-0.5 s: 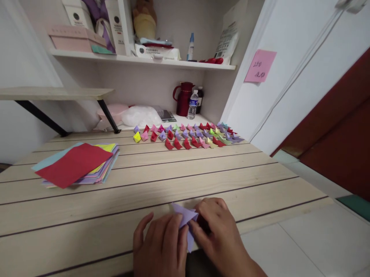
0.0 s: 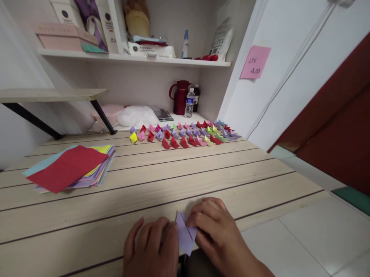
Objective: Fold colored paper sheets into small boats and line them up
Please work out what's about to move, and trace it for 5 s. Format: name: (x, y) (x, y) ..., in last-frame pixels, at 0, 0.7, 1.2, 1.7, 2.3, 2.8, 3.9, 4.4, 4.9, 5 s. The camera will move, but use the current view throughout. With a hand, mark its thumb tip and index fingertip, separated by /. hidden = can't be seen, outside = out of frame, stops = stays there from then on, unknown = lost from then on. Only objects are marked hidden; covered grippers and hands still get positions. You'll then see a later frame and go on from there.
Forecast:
lavender origami paper: (186, 235) (189, 245) (195, 234) (194, 238) (192, 238) (192, 237) (193, 237) (220, 252) (195, 245) (187, 243)
left hand: (169, 235)/(177, 227) (176, 255)/(182, 235) (180, 257)/(191, 234) (184, 253)/(190, 232) (180, 235)/(184, 230) (181, 225)/(175, 228) (173, 255)/(189, 229) unknown
right hand: (200, 226)/(189, 230) outside/(183, 232) (205, 252)/(195, 216) (201, 246)/(192, 225) (200, 227)/(200, 228) (194, 221)/(200, 225) (206, 252)/(191, 231) (216, 258)/(214, 260) (235, 250)/(221, 229) (236, 242)/(223, 226)

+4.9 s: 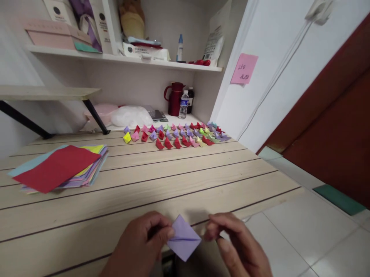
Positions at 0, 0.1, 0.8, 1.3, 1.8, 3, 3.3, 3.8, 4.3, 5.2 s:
lavender origami paper: (183, 239) (176, 238) (175, 235) (178, 234) (174, 225) (177, 222) (180, 222) (174, 226) (190, 189) (156, 152)
left hand: (171, 229)/(172, 240) (165, 227)/(167, 238) (146, 243)/(161, 236) (169, 250)/(175, 238) (164, 240)/(169, 234) (174, 245)/(178, 221) (161, 246)/(177, 220) (160, 253)/(168, 227) (148, 211)/(150, 202) (153, 153)/(153, 159)
right hand: (218, 240)/(207, 223) (219, 234)/(208, 220) (190, 239)/(180, 228) (191, 241)/(181, 231) (184, 224)/(183, 228) (180, 217)/(181, 218) (188, 239)/(184, 208) (193, 244)/(176, 228) (186, 199)/(188, 199) (153, 153)/(160, 157)

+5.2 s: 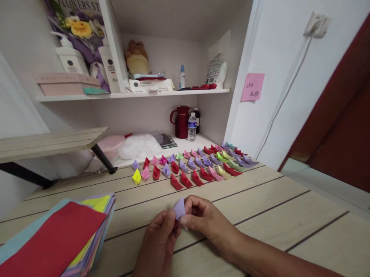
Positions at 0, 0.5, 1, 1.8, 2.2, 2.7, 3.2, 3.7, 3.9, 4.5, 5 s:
lavender origami paper: (180, 209) (186, 226) (186, 228) (187, 226) (186, 223) (189, 229) (187, 230) (175, 223) (176, 221) (180, 223) (182, 230)
left hand: (177, 212)/(176, 219) (182, 217)/(184, 217) (181, 217)/(182, 220) (181, 216)/(185, 218) (180, 216)/(190, 217) (182, 221)/(191, 220) (190, 229)/(190, 216) (176, 224)/(175, 212) (179, 223)/(176, 211) (179, 226)/(178, 214) (181, 222)/(177, 226)
right hand: (180, 219)/(187, 218) (193, 225)/(178, 209) (187, 226)/(177, 216) (188, 228)/(177, 216) (191, 222)/(183, 205) (198, 227)/(188, 230) (187, 226)/(182, 232) (184, 216)/(177, 206) (179, 231)/(179, 213) (179, 229)/(191, 232) (179, 233)/(190, 235)

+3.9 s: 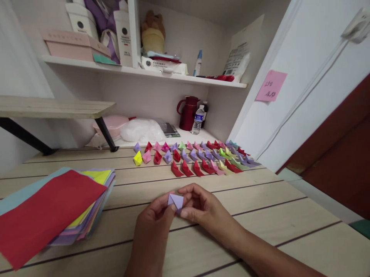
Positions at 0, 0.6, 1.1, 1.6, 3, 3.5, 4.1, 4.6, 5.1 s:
lavender origami paper: (176, 202) (179, 204) (181, 210) (179, 205) (176, 206) (172, 197) (184, 202) (180, 213) (179, 199)
left hand: (179, 204)/(176, 193) (179, 206)/(177, 196) (181, 203)/(176, 207) (180, 200)/(179, 204) (181, 204)/(172, 202) (172, 198)/(167, 191) (184, 204)/(177, 197) (185, 203)/(186, 217) (177, 204)/(172, 204)
right hand: (179, 211)/(179, 195) (179, 208)/(189, 213) (180, 212)/(188, 216) (184, 215)/(180, 228) (182, 209)/(188, 219) (192, 186)/(184, 181) (183, 214)/(191, 219) (180, 225)/(189, 240) (183, 210)/(184, 193)

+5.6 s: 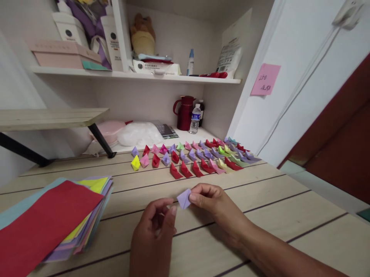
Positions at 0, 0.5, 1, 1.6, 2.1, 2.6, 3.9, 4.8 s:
lavender origami paper: (184, 199) (187, 195) (183, 204) (180, 208) (185, 205) (180, 202) (181, 206) (166, 225)
left hand: (176, 207)/(173, 206) (178, 205)/(178, 207) (177, 203)/(184, 220) (176, 203)/(167, 237) (179, 208)/(176, 234) (176, 207)/(178, 227) (182, 208)/(182, 217) (143, 195)/(141, 199)
right hand: (187, 196)/(191, 203) (191, 191)/(191, 196) (187, 197)/(187, 203) (185, 204)/(181, 207) (184, 213)/(178, 194) (187, 208)/(178, 195) (188, 216)/(178, 200) (186, 205)/(179, 202)

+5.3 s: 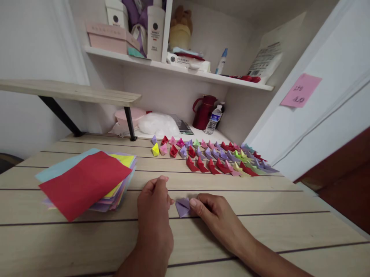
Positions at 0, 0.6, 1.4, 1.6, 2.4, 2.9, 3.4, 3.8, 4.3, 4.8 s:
lavender origami paper: (184, 207) (175, 199) (212, 177) (207, 181) (203, 185) (210, 189) (219, 197) (219, 200) (217, 203) (204, 191)
left hand: (169, 177)/(168, 184) (165, 175)/(163, 175) (206, 188)/(200, 196) (209, 194)/(201, 197) (207, 189)/(197, 199) unknown
right hand: (188, 200)/(198, 220) (182, 206)/(182, 199) (217, 177)/(212, 177) (212, 179)/(210, 181) (206, 185)/(205, 190) (218, 176)/(206, 191) (216, 183)/(209, 189) (213, 186)/(211, 194) (210, 187)/(212, 198) (216, 186)/(208, 176)

